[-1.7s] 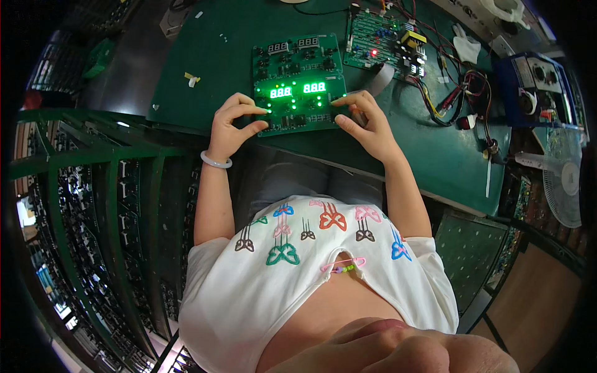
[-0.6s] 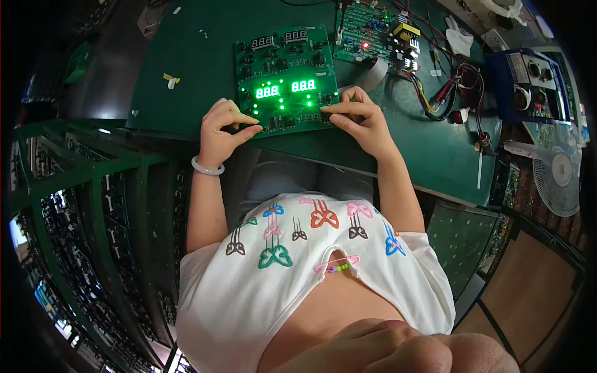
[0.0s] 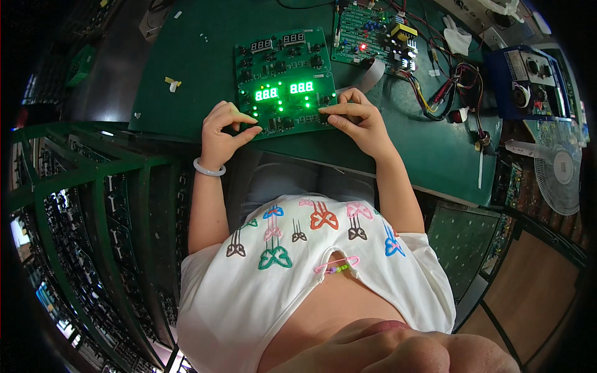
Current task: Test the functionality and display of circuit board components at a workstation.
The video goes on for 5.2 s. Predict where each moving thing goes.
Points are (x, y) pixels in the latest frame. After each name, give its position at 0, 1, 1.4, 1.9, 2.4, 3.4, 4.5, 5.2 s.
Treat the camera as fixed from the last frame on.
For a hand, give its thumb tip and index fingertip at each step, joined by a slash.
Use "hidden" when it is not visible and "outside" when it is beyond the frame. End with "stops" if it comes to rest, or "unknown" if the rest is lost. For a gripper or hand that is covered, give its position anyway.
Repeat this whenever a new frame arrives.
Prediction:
small orange-handled screwdriver: hidden hidden hidden hidden hidden (388, 76) (367, 76) (370, 76)
right hand: (330, 122)/(323, 110) (328, 122)/(322, 109) (323, 118)/(323, 108) (322, 118)/(330, 111) (317, 116)/(332, 109) (371, 57)/(379, 57) (358, 73)/(359, 65) (359, 70)/(362, 64)

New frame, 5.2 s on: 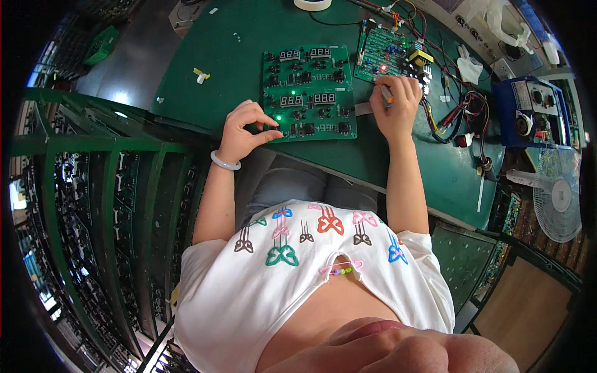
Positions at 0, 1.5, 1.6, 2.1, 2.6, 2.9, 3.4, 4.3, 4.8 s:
small orange-handled screwdriver: (387, 95) (357, 133) (357, 134) (343, 134) (336, 135) (373, 139) hidden hidden hidden
left hand: (281, 136)/(274, 125) (292, 141)/(273, 108) (295, 143)/(273, 104) (300, 148)/(292, 107) (300, 151)/(300, 113) (298, 150)/(297, 110) (289, 142)/(280, 93) (287, 141)/(276, 109) (286, 142)/(277, 110)
right hand: (378, 89)/(381, 83) (343, 139)/(345, 111) (344, 140)/(345, 112) (333, 139)/(328, 113) (328, 141)/(323, 114) (364, 135)/(366, 117) (511, 112)/(519, 106) (511, 112)/(510, 103) (510, 112)/(511, 102)

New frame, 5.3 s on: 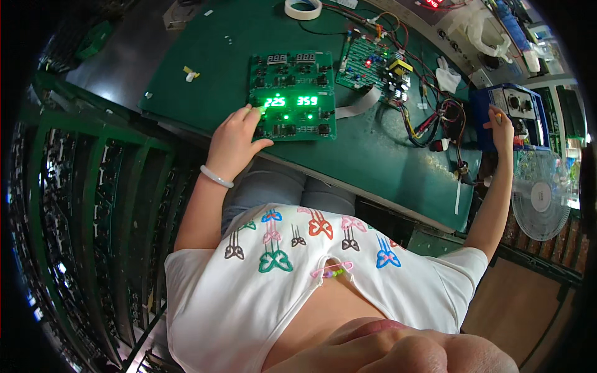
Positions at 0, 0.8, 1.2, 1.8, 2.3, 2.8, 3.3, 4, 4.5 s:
right hand: (493, 111)/(491, 108) (513, 95)/(520, 97) (513, 93)/(514, 91) (515, 94)/(523, 101) (535, 95)/(542, 106) (530, 95)/(532, 98) (528, 96)/(530, 96) (531, 94)/(538, 102) (506, 85)/(513, 99)

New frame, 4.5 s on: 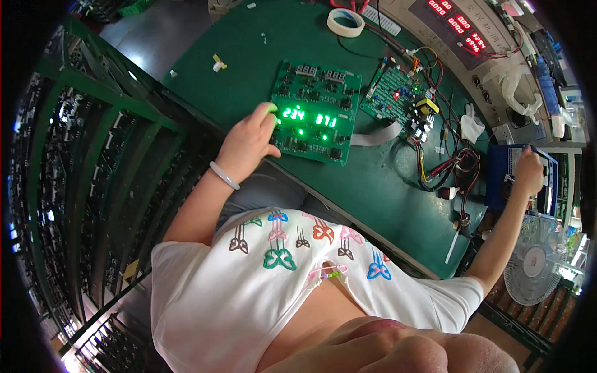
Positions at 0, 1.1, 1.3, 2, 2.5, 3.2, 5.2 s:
green circuit board with digital displays: (313, 111) (312, 109) (311, 109) (313, 108) (312, 108) (326, 111) (319, 139)
small orange-handled screwdriver: hidden (345, 180) (345, 180) (355, 148) (352, 145) hidden (363, 164)
gray ribbon cable: (379, 137) (379, 137) (379, 137) (379, 137) (379, 137) (379, 137) (372, 126)
left hand: (275, 152)/(271, 123) (277, 154)/(271, 124) (275, 153)/(269, 126) (276, 151)/(270, 120) (274, 151)/(269, 122) (314, 160)/(327, 120) (297, 212)/(297, 136)
right hand: (527, 146)/(530, 161) (330, 178)/(333, 185) (330, 179)/(333, 184) (341, 142)/(347, 142) (337, 137)/(344, 147) (442, 186)/(447, 181) (334, 153)/(335, 142)

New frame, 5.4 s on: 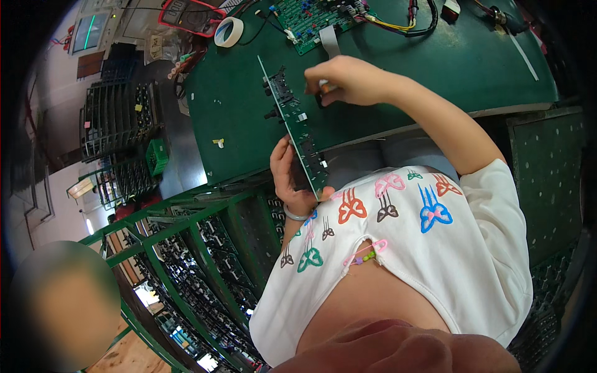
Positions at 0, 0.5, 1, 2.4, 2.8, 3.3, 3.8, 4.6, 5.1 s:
green circuit board with digital displays: (292, 126) (311, 122) (317, 121) (306, 114) (308, 114) stops
small orange-handled screwdriver: (328, 88) (331, 59) (332, 59) hidden (385, 92) hidden hidden hidden hidden
left hand: (338, 191)/(285, 142) (354, 190)/(309, 142) (355, 190)/(316, 143) (272, 120)/(265, 117) (282, 121)/(277, 123) (284, 120)/(278, 124) (285, 121)/(279, 124) (283, 121)/(277, 124) (279, 122)/(274, 122)
right hand: (327, 99)/(317, 91) (312, 83)/(285, 54) (317, 84)/(288, 58) (380, 37)/(378, 23) (345, 66)/(348, 68) (349, 67)/(352, 67) (348, 67)/(351, 67) (339, 69)/(343, 64) (335, 70)/(340, 67)

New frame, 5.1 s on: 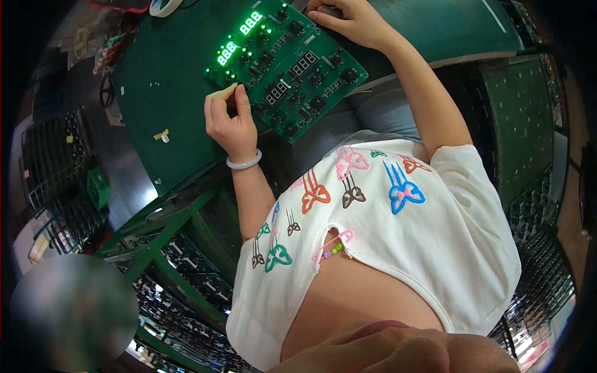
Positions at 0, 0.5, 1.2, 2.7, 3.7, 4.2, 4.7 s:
small orange-handled screwdriver: hidden hidden hidden (327, 23) (321, 17) (323, 14) (326, 8)
right hand: (314, 15)/(318, 13) (312, 16)/(316, 13) (312, 18)/(315, 14) (297, 34)/(283, 28) (297, 36)/(285, 33) (298, 34)/(288, 30) (296, 36)/(293, 27)

